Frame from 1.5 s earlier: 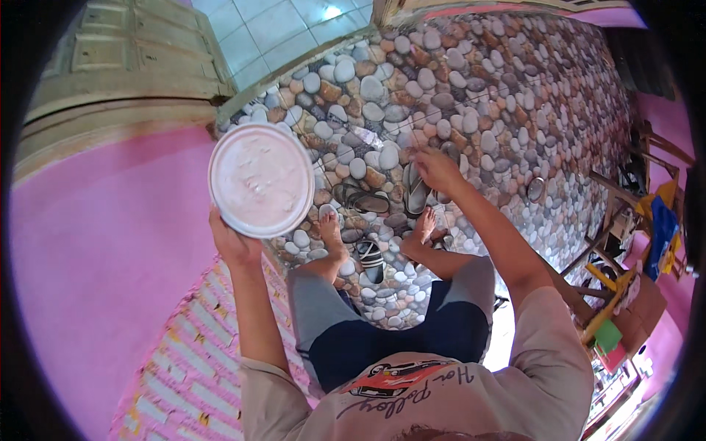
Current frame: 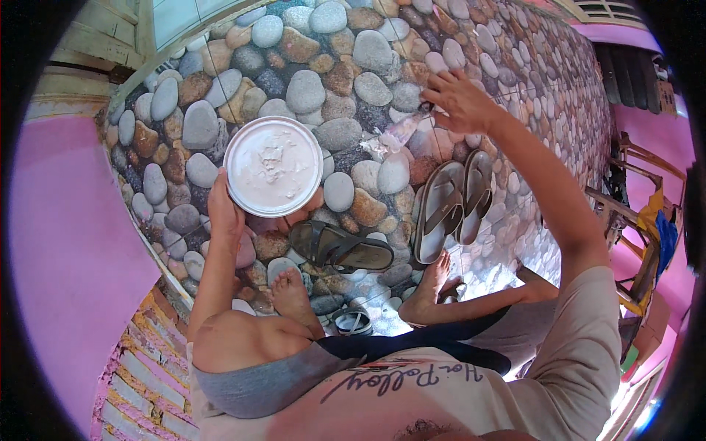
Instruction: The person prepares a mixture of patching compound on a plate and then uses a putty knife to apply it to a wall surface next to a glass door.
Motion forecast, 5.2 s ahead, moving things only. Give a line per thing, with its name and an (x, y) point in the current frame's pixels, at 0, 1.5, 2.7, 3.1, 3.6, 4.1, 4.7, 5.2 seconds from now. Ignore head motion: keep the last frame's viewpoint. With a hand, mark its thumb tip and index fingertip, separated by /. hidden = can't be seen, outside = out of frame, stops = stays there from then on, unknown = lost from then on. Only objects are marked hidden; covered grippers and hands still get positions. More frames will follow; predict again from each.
round white plate of patching compound: (274, 166) (279, 157) (289, 146) (290, 151) (287, 139) (282, 137) (285, 142) (257, 125)
putty knife with black handle: (408, 125) (369, 149) (405, 132) (401, 147) (375, 163) (362, 167) (369, 175) (403, 155)
left hand: (223, 169)/(237, 162) (231, 160)/(247, 156) (235, 148)/(250, 142) (236, 154)/(250, 147) (228, 145)/(247, 137) (221, 145)/(241, 135) (223, 149)/(242, 139) (192, 143)/(213, 131)
right hand: (439, 112)/(428, 96) (398, 153)/(403, 138) (444, 143)/(440, 133) (440, 155)/(436, 146) (409, 166)/(401, 146) (399, 169)/(393, 148) (421, 175)/(411, 156) (445, 166)/(436, 147)

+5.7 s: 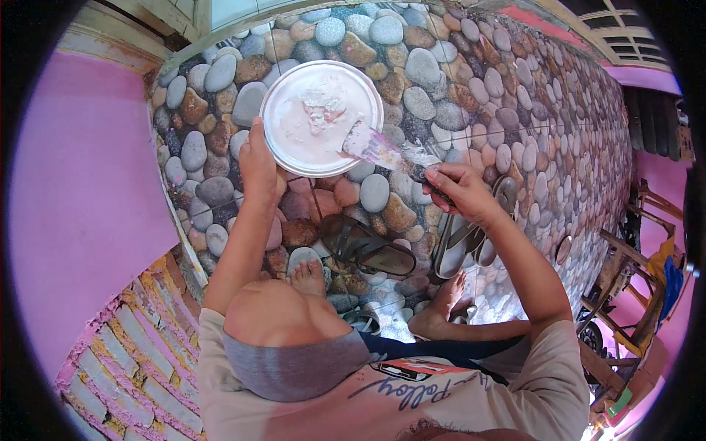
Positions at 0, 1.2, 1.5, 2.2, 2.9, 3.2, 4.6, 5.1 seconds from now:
round white plate of patching compound: (321, 118) (298, 120) (299, 121) (296, 124) (289, 125) (286, 125) hidden hidden
putty knife with black handle: (394, 160) (465, 178) (440, 164) (427, 149) (437, 170) (416, 162) hidden hidden
left hand: (257, 118)/(279, 115) (240, 126)/(255, 117) (241, 127)/(256, 120) (237, 129)/(253, 122) (232, 130)/(247, 123) (227, 132)/(244, 124) unknown
right hand: (430, 173)/(428, 193) (485, 186)/(486, 184) (463, 174)/(465, 172) (451, 149)/(449, 144) (456, 179)/(458, 178) (433, 171)/(435, 170) unknown

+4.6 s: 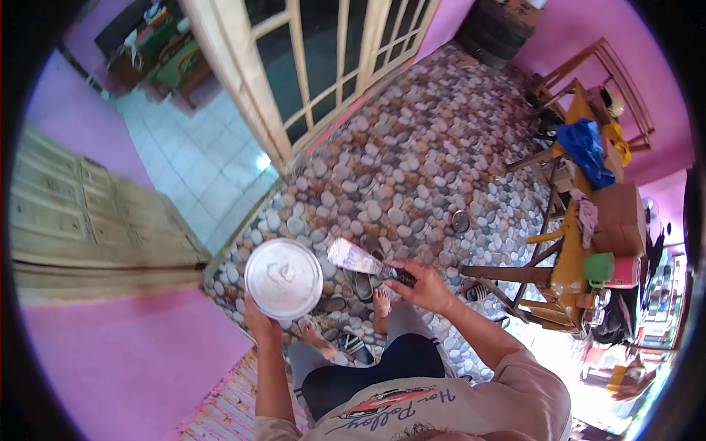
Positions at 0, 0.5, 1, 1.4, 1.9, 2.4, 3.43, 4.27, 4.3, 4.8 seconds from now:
round white plate of patching compound: (284, 279) (356, 254) (401, 205) (455, 125) (468, 65) (454, 36) (453, 5) (445, 1) stops
putty knife with black handle: (371, 266) (473, 248) (519, 204) (541, 144) (545, 79) (523, 29) outside outside stops
left hand: (247, 292)/(258, 283) (301, 269)/(317, 252) (351, 209)/(364, 198) (417, 111)/(428, 113) (438, 50)/(445, 56) (432, 24)/(435, 29) outside/(438, 4) outside/(434, 2) stops
right hand: (390, 285)/(389, 261) (490, 281)/(493, 259) (530, 237)/(529, 220) (552, 168)/(553, 161) (555, 94)/(554, 96) (534, 40)/(531, 41) outside outside stops

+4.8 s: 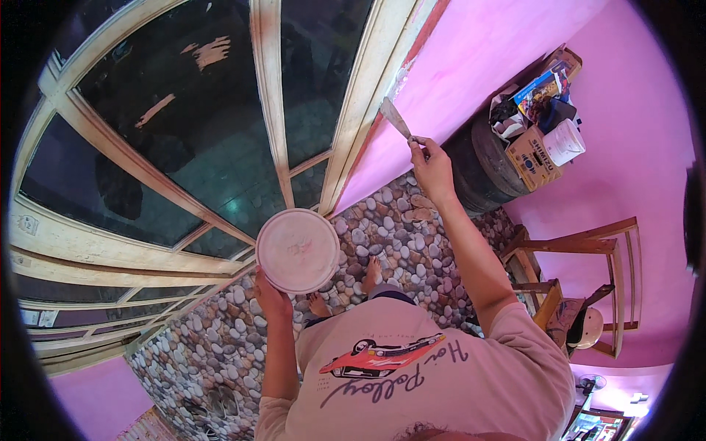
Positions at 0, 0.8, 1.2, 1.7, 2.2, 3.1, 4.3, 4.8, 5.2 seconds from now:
round white plate of patching compound: (298, 250) (294, 254) (294, 255) (295, 254) (297, 254) (297, 253) (304, 230) (306, 227) (310, 225)
putty knife with black handle: (403, 128) (405, 124) (401, 128) (402, 127) (404, 129) (399, 132) (370, 244) (350, 251) (354, 246)
left hand: (257, 268)/(267, 259) (256, 271)/(266, 263) (255, 272)/(266, 263) (255, 271)/(266, 264) (257, 271)/(268, 263) (258, 270)/(267, 262) (265, 254)/(276, 248) (272, 254)/(284, 248) (274, 251)/(290, 246)
right hand: (413, 146)/(414, 143) (414, 148)/(415, 144) (411, 148)/(413, 144) (411, 148)/(414, 143) (415, 151)/(417, 146) (409, 153)/(412, 149) (398, 255)/(392, 242) (376, 268)/(374, 254) (380, 262)/(375, 247)

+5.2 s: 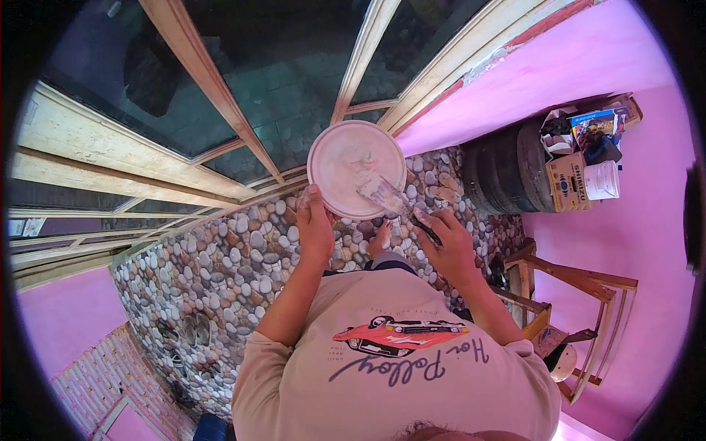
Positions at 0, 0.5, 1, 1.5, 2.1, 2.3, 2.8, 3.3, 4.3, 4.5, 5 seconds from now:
round white plate of patching compound: (356, 170) (356, 169) (363, 164) (369, 165) (381, 159) (392, 154) (408, 146) (389, 157) (365, 173) (361, 175) (359, 176)
putty knife with black handle: (399, 206) (399, 201) (411, 203) (412, 196) (426, 189) (439, 182) (472, 132) (476, 110) (477, 107) (480, 109) (473, 113)
left hand: (309, 188)/(327, 187) (312, 186)/(329, 186) (319, 180)/(337, 185) (323, 180)/(341, 182) (335, 172)/(351, 170) (349, 164)/(364, 165) (367, 153)/(382, 157) (349, 167)/(361, 168) (324, 187)/(336, 187) (322, 191)/(333, 190) (319, 191)/(331, 191)
right hand: (421, 231)/(422, 214) (420, 229)/(424, 211) (428, 229)/(432, 210) (430, 223)/(434, 206) (440, 216)/(446, 200) (451, 207)/(456, 194) (482, 158)/(481, 150) (487, 130)/(483, 127) (488, 132)/(483, 130) (489, 135)/(485, 132) (486, 138)/(483, 136)

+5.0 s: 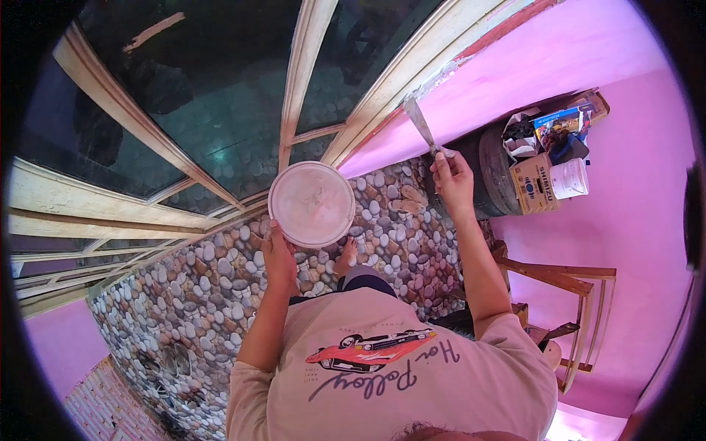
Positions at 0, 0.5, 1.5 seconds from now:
right hand: (439, 154)/(436, 153) (443, 149)/(440, 149) (425, 162)/(423, 158)

